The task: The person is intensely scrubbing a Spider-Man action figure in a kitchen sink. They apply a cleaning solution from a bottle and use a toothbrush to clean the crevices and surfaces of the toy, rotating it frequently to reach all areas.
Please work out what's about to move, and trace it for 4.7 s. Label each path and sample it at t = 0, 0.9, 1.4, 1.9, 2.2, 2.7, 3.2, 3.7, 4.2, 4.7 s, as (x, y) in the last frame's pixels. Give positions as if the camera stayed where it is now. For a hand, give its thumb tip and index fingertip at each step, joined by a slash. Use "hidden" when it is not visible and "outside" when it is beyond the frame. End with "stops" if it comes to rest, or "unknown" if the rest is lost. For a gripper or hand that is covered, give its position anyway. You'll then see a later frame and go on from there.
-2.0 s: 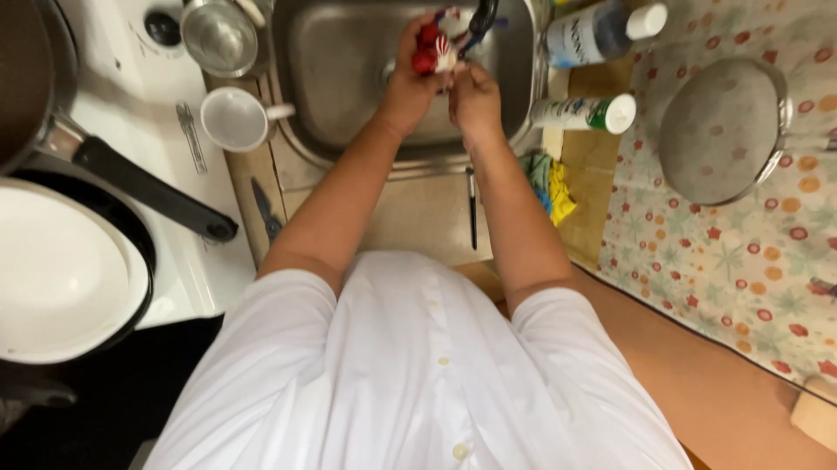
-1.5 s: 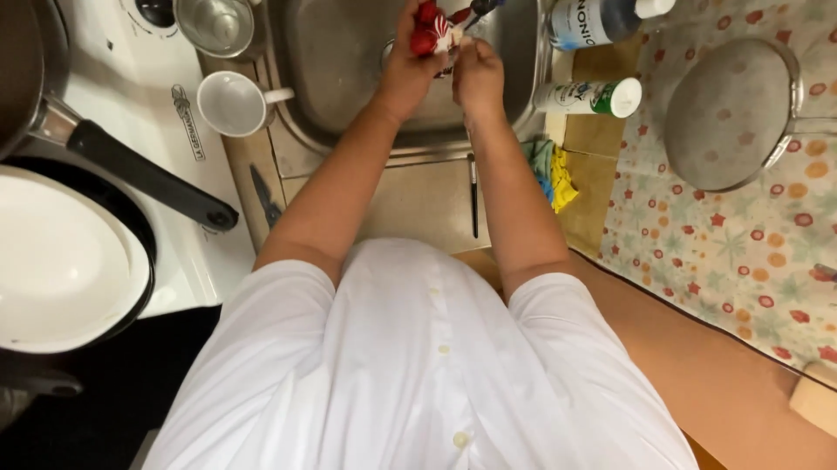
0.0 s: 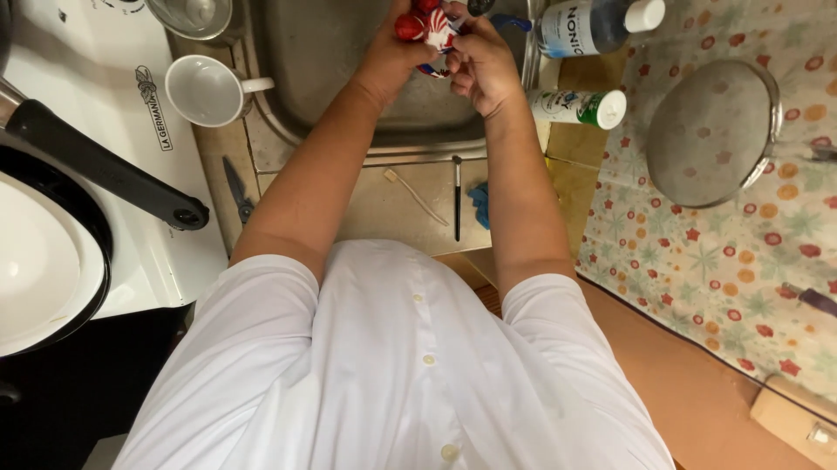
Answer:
left hand: (436, 55)/(433, 2) (434, 53)/outside (438, 55)/outside (443, 57)/outside (444, 56)/outside (445, 57)/outside (442, 57)/outside (446, 61)/outside (454, 58)/outside (453, 58)/outside
right hand: (454, 41)/(447, 14) (447, 39)/(442, 6) (461, 38)/(469, 25) (457, 39)/(450, 30) (459, 40)/(452, 26) (461, 40)/(457, 32) (455, 40)/(448, 33) (460, 41)/(452, 36) stops

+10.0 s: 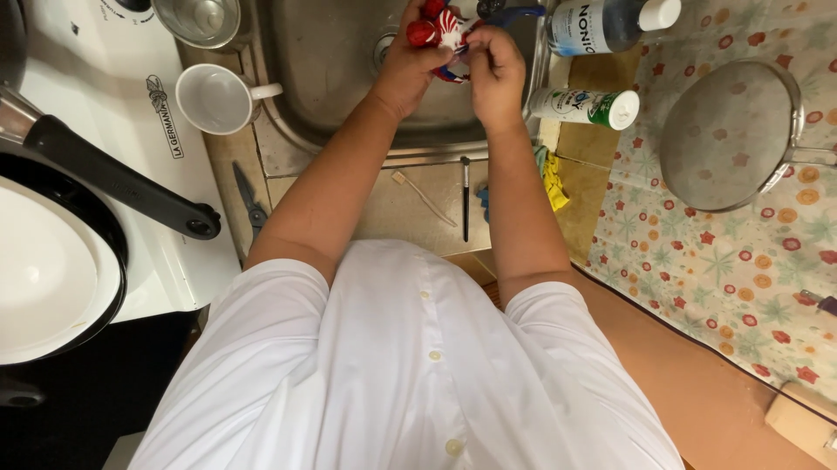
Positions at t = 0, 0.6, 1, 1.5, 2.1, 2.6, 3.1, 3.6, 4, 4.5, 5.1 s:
Spider-Man action figure: (449, 31) (448, 29) (457, 26) (440, 50) (432, 39) (440, 44) (450, 47) (450, 42) (455, 43) (448, 46) (448, 41)
left hand: (450, 55)/outside (451, 52)/outside (451, 41)/(444, 4) (456, 6)/(450, 10) outside (453, 4)/outside (453, 44)/(450, 4) (442, 58)/(452, 1) (451, 22)/(458, 6) (435, 61)/outside (443, 45)/(466, 1)
right hand: (479, 45)/(468, 42) (478, 38)/(466, 35) (485, 80)/(480, 82) (455, 34)/(466, 17) (443, 40)/(445, 24) (460, 33)/(453, 31) (438, 87)/(473, 39) (448, 77)/(472, 36) (451, 84)/(469, 42) (463, 57)/(468, 28) (461, 36)/(460, 23)

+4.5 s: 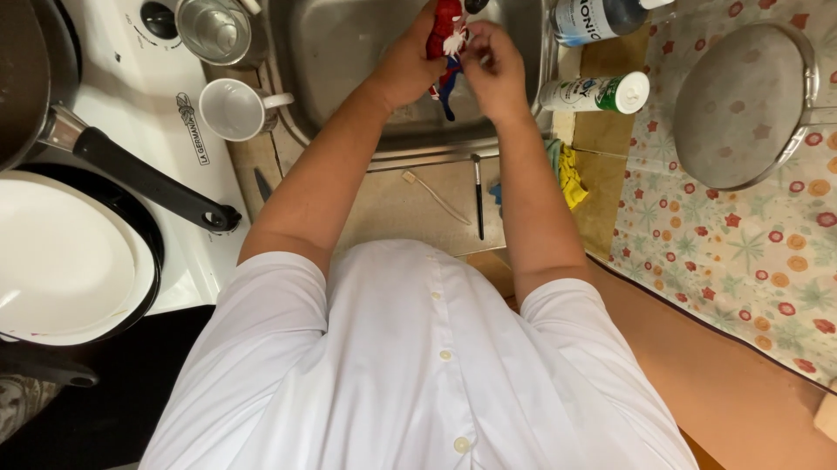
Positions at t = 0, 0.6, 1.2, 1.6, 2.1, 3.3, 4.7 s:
Spider-Man action figure: (450, 47) (448, 41) (443, 36) (447, 38) (447, 40) (449, 38) (446, 29)
left hand: (439, 63)/outside (442, 46)/(461, 1) (438, 47)/outside (443, 47)/outside (447, 48)/outside (453, 38)/outside (435, 42)/outside
right hand: (466, 56)/(468, 28) (462, 36)/(459, 24) (460, 33)/(463, 17) (464, 28)/(470, 20) (462, 38)/(467, 21) (459, 34)/(466, 19) (457, 32)/(470, 10)

